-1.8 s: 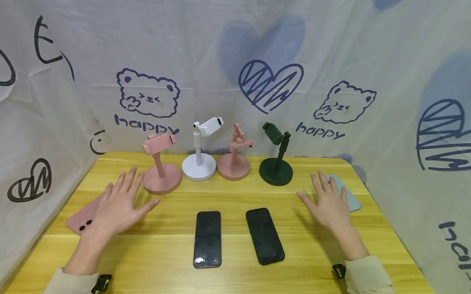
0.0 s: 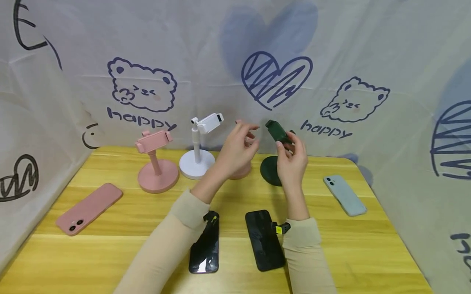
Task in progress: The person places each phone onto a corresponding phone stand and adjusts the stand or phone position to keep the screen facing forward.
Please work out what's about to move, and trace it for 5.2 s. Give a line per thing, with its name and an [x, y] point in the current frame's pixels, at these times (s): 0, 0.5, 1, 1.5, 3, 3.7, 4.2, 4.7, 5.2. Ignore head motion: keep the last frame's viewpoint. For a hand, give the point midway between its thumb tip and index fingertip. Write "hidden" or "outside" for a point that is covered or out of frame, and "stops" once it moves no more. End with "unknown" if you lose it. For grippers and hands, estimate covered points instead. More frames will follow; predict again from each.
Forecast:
left hand: [256, 135] [269, 121] [268, 127] [267, 138] [271, 163] [272, 163] [272, 162] [270, 165] [269, 183]
right hand: [279, 138] [279, 137] [283, 141] [288, 143] [292, 143] stops

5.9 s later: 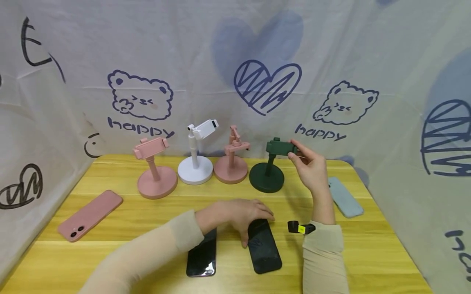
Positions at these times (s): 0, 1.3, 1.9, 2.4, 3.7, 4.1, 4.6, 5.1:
dark green phone stand: [271, 164] [271, 164] [270, 164] [271, 159] [265, 180] stops
black smartphone: [263, 244] [262, 236] [257, 202] [249, 174] [246, 164] [249, 166] [250, 166] [248, 157]
left hand: [259, 228] [251, 224] [246, 196] [238, 171] [236, 162] [237, 163] [238, 163] [224, 145]
right hand: [286, 146] [286, 146] [285, 146] [285, 146] [273, 147] [255, 159] [255, 159] [262, 154]

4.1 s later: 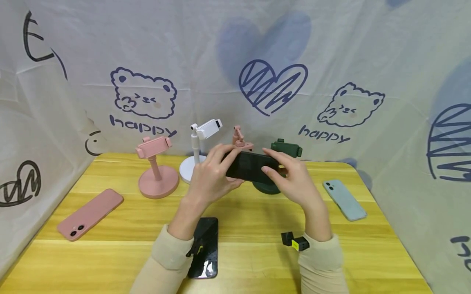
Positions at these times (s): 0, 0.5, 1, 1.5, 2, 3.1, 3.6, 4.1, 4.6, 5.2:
black smartphone: [252, 167] [253, 167] [252, 158] [253, 151] [252, 152] [250, 178] [252, 172] [259, 156] [263, 149] [267, 146]
left hand: [241, 164] [242, 164] [228, 145] [229, 151] [227, 152] [236, 168] [237, 163] [242, 166] [243, 164] [246, 161]
right hand: [260, 160] [260, 161] [266, 156] [269, 151] [268, 152] [255, 171] [257, 166] [266, 155] [268, 149] [270, 153]

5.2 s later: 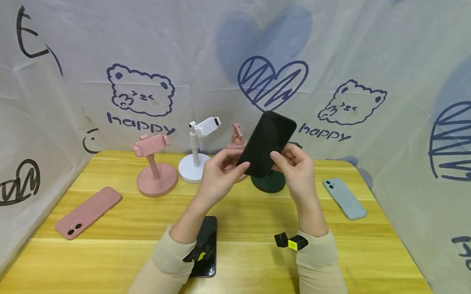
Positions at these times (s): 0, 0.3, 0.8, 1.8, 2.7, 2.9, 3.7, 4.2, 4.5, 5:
dark green phone stand: [270, 180] [270, 180] [270, 180] [269, 166] stops
black smartphone: [266, 145] [283, 134] [313, 122] [303, 122] [298, 121] [299, 122] [297, 122] [294, 123] [292, 124] [287, 125]
left hand: [245, 160] [247, 156] [262, 144] [270, 145] [271, 144] [272, 144] [269, 143] stops
right hand: [269, 152] [283, 142] [308, 131] [301, 128] [296, 126] [297, 127] [296, 127] [293, 130] [291, 129] [288, 127]

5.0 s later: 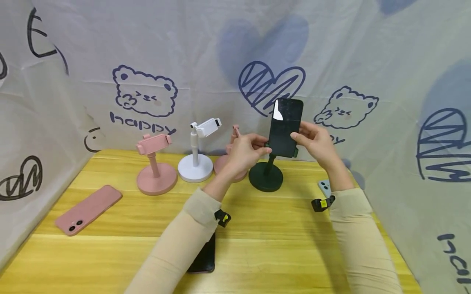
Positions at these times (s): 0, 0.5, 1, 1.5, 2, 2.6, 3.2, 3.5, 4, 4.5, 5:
black smartphone: [285, 127] [285, 127] [286, 127] [287, 128] [287, 128] [284, 134] [284, 138] [283, 138] [283, 143] stops
right hand: [286, 129] [293, 106] [292, 107] [295, 110] [296, 111] [292, 116] [291, 120] [291, 121] [290, 125] [289, 126] [294, 131]

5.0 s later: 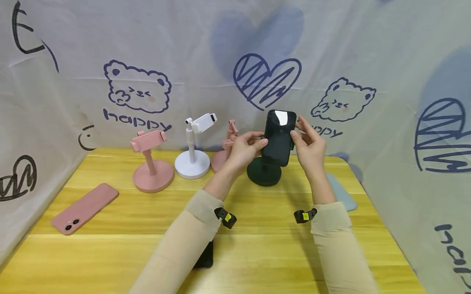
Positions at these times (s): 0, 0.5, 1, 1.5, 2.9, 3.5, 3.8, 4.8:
pink phone stand with tilted clamp: [228, 149] [228, 149] [228, 149] [228, 149] [229, 162] [229, 167] stops
left hand: [263, 137] [262, 138] [259, 134] [231, 134] [224, 149] [226, 153] stops
right hand: [290, 125] [289, 143] [289, 144] [289, 144] [293, 141] [245, 151] [232, 157] [232, 156]

